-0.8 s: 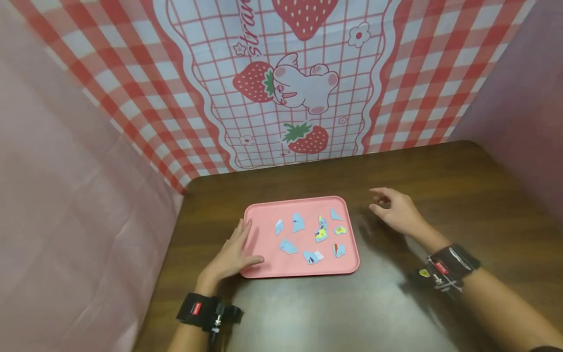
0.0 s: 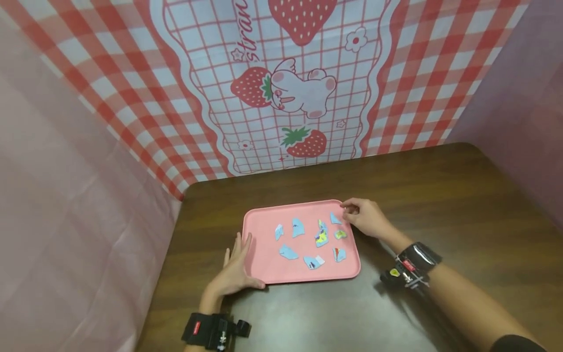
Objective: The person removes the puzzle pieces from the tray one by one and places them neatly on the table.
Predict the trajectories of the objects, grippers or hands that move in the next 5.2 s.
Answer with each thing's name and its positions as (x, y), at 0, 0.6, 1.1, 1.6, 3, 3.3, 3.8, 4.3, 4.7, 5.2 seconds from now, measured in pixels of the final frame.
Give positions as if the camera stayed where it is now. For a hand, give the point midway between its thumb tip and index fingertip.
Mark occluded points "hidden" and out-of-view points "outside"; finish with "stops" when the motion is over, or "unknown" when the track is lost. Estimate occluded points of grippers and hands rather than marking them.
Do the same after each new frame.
plain light blue triangular puzzle piece: (334, 219) (333, 216) (330, 217) (329, 217) (343, 206) (348, 204) (354, 202) (353, 208) stops
right hand: (346, 210) (336, 217) (334, 215) (335, 217) (346, 202) (351, 200) (357, 199) (357, 204) stops

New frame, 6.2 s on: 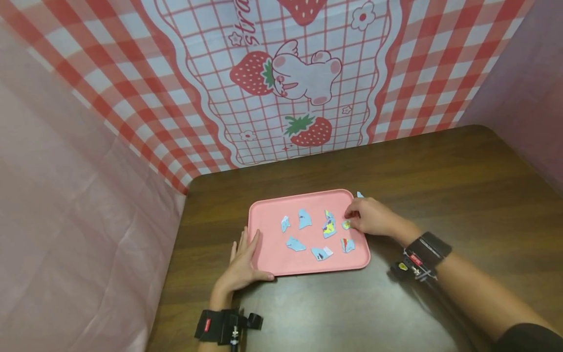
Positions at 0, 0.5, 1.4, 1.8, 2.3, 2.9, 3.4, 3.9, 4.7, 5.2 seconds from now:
small yellow and blue puzzle piece: (347, 225) (347, 224) (345, 223) (345, 218) (347, 213) (359, 200) (367, 195) (376, 193) stops
right hand: (351, 219) (351, 222) (350, 221) (349, 216) (352, 210) (366, 197) (375, 191) (383, 189) (386, 191) (388, 192)

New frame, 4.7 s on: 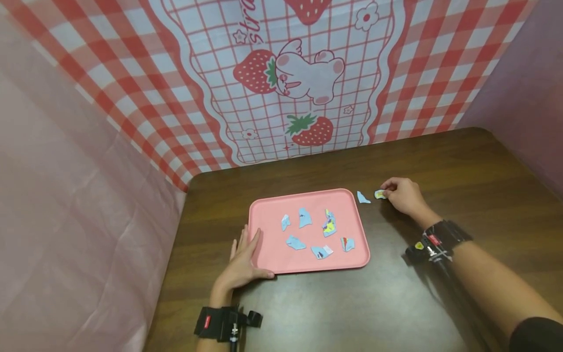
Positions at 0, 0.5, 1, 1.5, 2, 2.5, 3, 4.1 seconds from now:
right hand: (386, 191) (388, 192) (388, 190) (376, 196) (356, 218) (352, 239) (350, 244) (347, 241)

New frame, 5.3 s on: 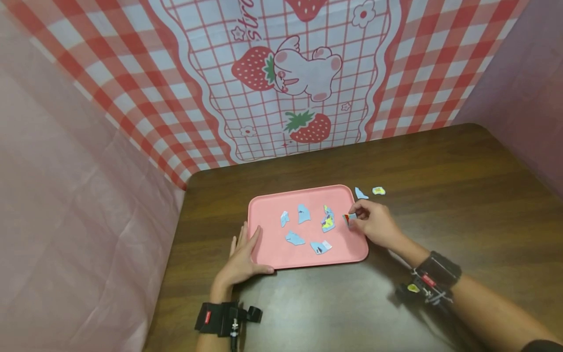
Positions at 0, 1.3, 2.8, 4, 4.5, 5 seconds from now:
blue puzzle piece with red stripe: (350, 218) (368, 203) (396, 189) stops
right hand: (354, 218) (374, 201) (401, 185) (400, 181) (359, 202) (331, 238)

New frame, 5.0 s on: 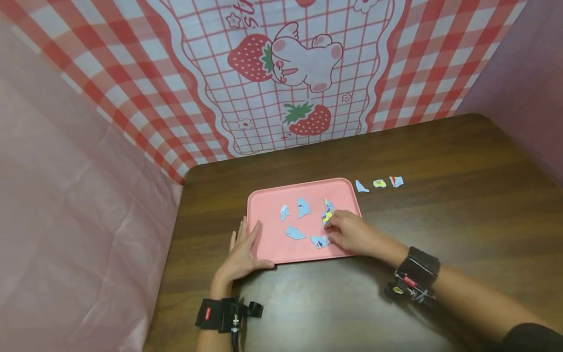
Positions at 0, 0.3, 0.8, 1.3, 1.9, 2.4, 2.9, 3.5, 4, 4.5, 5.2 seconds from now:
blue puzzle piece with white corner and dark mark: (320, 241) (320, 241) (321, 240) (322, 240) (332, 231) (348, 213) (390, 189) (410, 184) stops
right hand: (331, 233) (327, 240) (325, 242) (325, 242) (336, 229) (353, 206) (396, 181) (417, 177) (419, 175) (422, 173) (423, 172)

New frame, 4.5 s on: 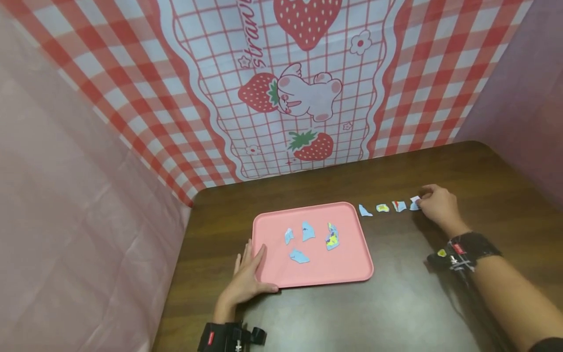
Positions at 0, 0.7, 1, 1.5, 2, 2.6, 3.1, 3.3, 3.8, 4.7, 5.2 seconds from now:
long blue, yellow and purple puzzle piece: (332, 238) (332, 238) (332, 238) (332, 238) (332, 237) (331, 235) (335, 235) (341, 233) (370, 221) (375, 232) (374, 232)
right hand: (423, 195) (424, 194) (411, 193) (365, 209) (338, 233) (334, 234) (342, 227) (349, 224) (378, 214) (380, 223) (379, 220)

